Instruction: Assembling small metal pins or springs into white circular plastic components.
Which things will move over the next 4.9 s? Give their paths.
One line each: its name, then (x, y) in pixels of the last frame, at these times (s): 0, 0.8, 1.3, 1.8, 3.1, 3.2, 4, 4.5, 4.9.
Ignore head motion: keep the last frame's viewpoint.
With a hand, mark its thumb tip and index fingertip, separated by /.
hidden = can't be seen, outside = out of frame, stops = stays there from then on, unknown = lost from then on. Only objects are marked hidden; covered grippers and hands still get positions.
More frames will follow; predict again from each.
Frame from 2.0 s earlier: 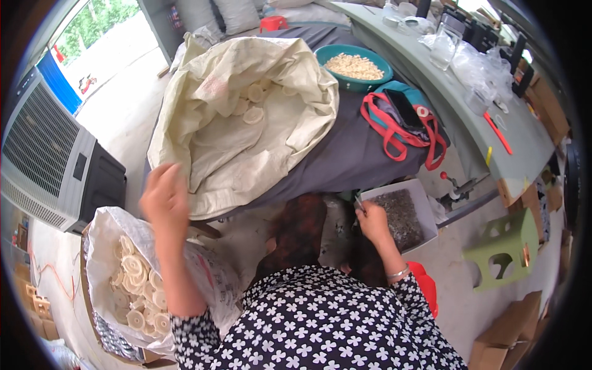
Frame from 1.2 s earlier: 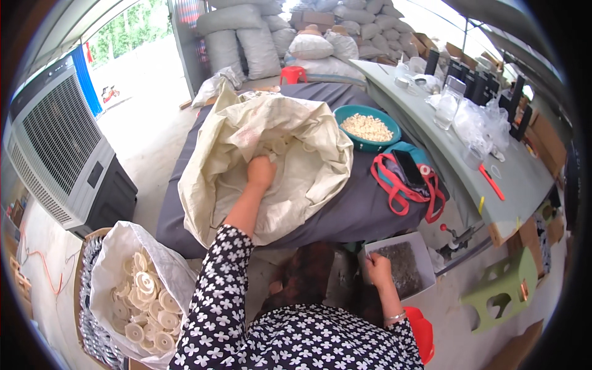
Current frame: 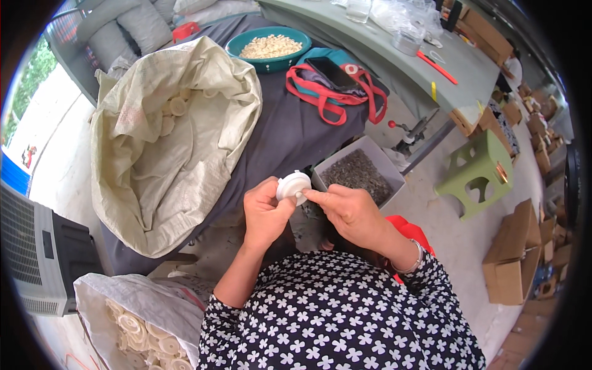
white round plastic component: (294, 188) (291, 188) (295, 184) (278, 193) (289, 193) (292, 196) (290, 207) (297, 207) (254, 203)
thin metal pick tool: (310, 198) (305, 195) (307, 191) hidden (320, 189) (320, 190) (305, 29) (306, 85) (306, 128)
left hand: (288, 197)/(293, 194) (285, 198)/(278, 202) (292, 191)/(296, 185) (273, 198)/(279, 192) (279, 190)/(272, 167) (285, 193)/(282, 178) (288, 197)/(292, 205) (287, 193)/(296, 203) (245, 206)/(244, 194)
right hand: (327, 209)/(308, 192) (321, 206)/(307, 195) (316, 200)/(305, 182) (374, 184)/(368, 172) (323, 195)/(323, 191) (321, 196)/(322, 193) (293, 42)/(295, 45) (293, 198)/(292, 192) (346, 172)/(344, 170)

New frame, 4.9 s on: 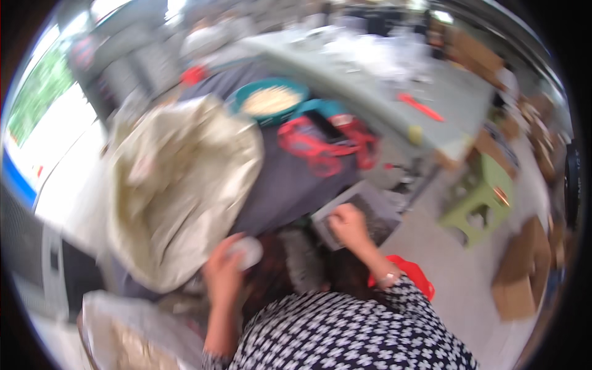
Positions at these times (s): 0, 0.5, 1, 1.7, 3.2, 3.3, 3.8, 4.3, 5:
thin metal pick tool: (292, 181) (296, 221) hidden hidden (291, 245) (291, 247) (290, 249) (288, 247) (320, 224)
left hand: (237, 255)/(236, 245) (107, 281)/(101, 275) (91, 296)/(86, 287) (169, 178)/(166, 175) (273, 243)/(276, 239) (274, 244)/(277, 241) (271, 247)/(272, 247) (271, 246)/(269, 247) (278, 242)/(282, 238)
right hand: (331, 218)/(330, 217) (307, 228)/(304, 223) (303, 238)/(305, 236) (315, 234)/(316, 231) (305, 252)/(285, 239) (307, 254)/(286, 241) (306, 255)/(287, 244) (300, 254)/(287, 244) (326, 235)/(316, 217)

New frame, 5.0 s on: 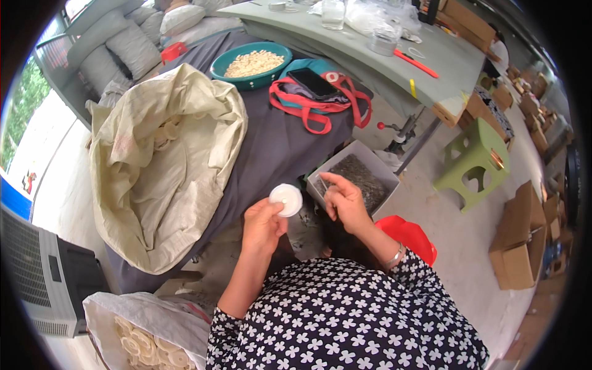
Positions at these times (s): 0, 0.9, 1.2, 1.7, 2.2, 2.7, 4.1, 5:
white round plastic component: (285, 200) (295, 208) (297, 209) (299, 216) (286, 214) (286, 230) (279, 231) (373, 243)
thin metal pick tool: (324, 184) hidden hidden (312, 214) (349, 169) (293, 107) (273, 201) (292, 189)
left hand: (280, 204)/(285, 200) (287, 210)/(299, 204) (285, 210)/(293, 197) (298, 215)/(303, 216) (271, 208)/(279, 213) (281, 221)/(286, 228) (269, 220)/(275, 228) (365, 247)/(382, 204)
right hand: (331, 195)/(320, 176) (308, 207)/(298, 200) (306, 208)/(301, 203) (306, 220)/(306, 214) (339, 179)/(340, 181) (288, 114)/(292, 117) (279, 217)/(277, 217) (290, 198)/(288, 200)

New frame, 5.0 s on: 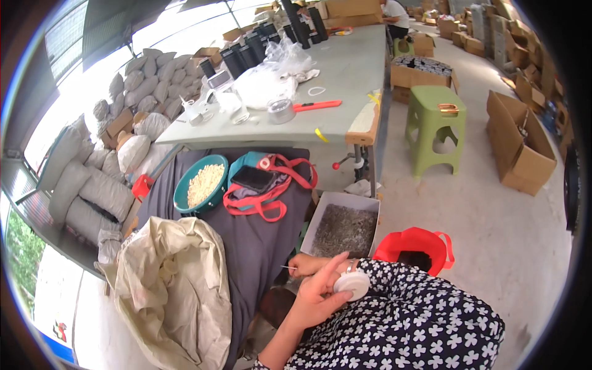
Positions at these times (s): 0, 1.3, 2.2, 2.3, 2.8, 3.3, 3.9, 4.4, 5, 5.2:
large cream woven sack: (172, 291) (172, 291) (172, 291) (172, 291) (172, 291) (175, 294) (174, 303) (177, 283) (176, 268) (174, 262)
white round plastic component: (352, 285) (285, 303) outside outside hidden hidden hidden hidden hidden hidden
thin metal pick tool: (289, 267) (320, 225) (301, 279) (299, 281) (298, 274) (289, 271) (286, 268) hidden hidden hidden
left hand: (348, 290)/(342, 252) (284, 306)/(282, 305) outside outside outside (147, 281)/(124, 259) (190, 320)/(184, 308) (185, 322)/(179, 310) (208, 309)/(203, 300) (209, 308)/(205, 299)
right hand: (290, 275)/(291, 277) (316, 230)/(316, 233) (301, 284)/(305, 285) (299, 285)/(305, 284) (302, 280)/(304, 280) (293, 276)/(296, 274) (289, 274)/(292, 273) (232, 271)/(219, 247) (212, 251)/(207, 227) (206, 251)/(203, 241)

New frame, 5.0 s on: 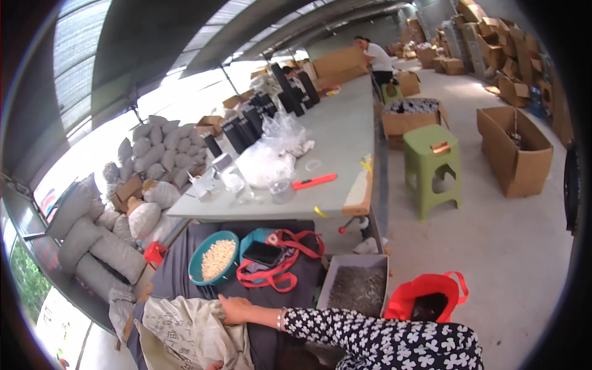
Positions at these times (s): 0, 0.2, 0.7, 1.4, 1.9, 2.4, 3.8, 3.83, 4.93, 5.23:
large cream woven sack: (192, 335) (190, 329) (179, 330) (194, 327) (202, 353) (211, 351) (196, 349) (196, 350) (179, 348) (156, 341)
left hand: outside/(221, 364) outside/(222, 363) (227, 369)/(226, 365) outside/(233, 365) (203, 360)/(191, 350) (145, 335)/(131, 334) (135, 313)/(132, 320) (136, 317)/(134, 325) (97, 301)/(98, 298) (51, 262)/(53, 262)
right hand: (227, 320)/(221, 299) (222, 321)/(218, 312) (235, 351)/(223, 341) (241, 341)/(230, 328) (243, 330)/(234, 323) (251, 336)/(240, 329) (251, 340)/(240, 331) (249, 343)/(238, 334) (250, 338)/(242, 329) (245, 331)/(238, 322)

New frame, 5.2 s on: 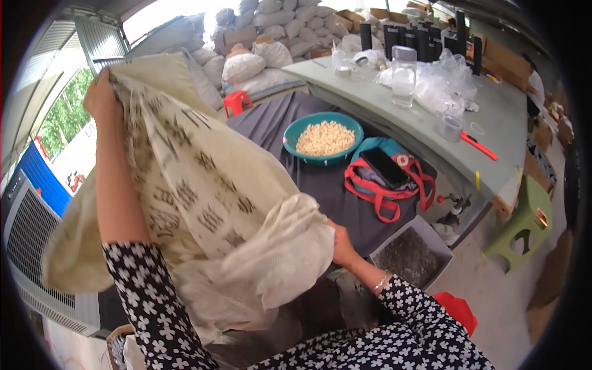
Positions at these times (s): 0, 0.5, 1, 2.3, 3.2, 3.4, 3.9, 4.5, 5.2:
large cream woven sack: (199, 199) (228, 233) (213, 254) (202, 239) stops
white round plastic component: hidden hidden hidden hidden hidden (288, 318) (307, 320) (328, 321) (364, 360)
thin metal pick tool: hidden hidden hidden hidden hidden hidden (332, 296) (348, 314) (369, 302)
left hand: (104, 68)/(109, 69) (207, 109)/(203, 91) (274, 282)/(283, 265) (281, 316)/(284, 316) (277, 310)/(282, 306) (275, 316)/(286, 312) (306, 324)/(307, 311) (330, 327)/(332, 313) (351, 363)/(366, 357)
right hand: (313, 237)/(313, 223) (315, 227)/(316, 217) (305, 220)/(304, 214) (292, 225)/(293, 222) (296, 227)/(303, 221) (298, 227)/(303, 226) (339, 304)/(332, 302) (353, 324)/(348, 311) (373, 299)/(367, 303)

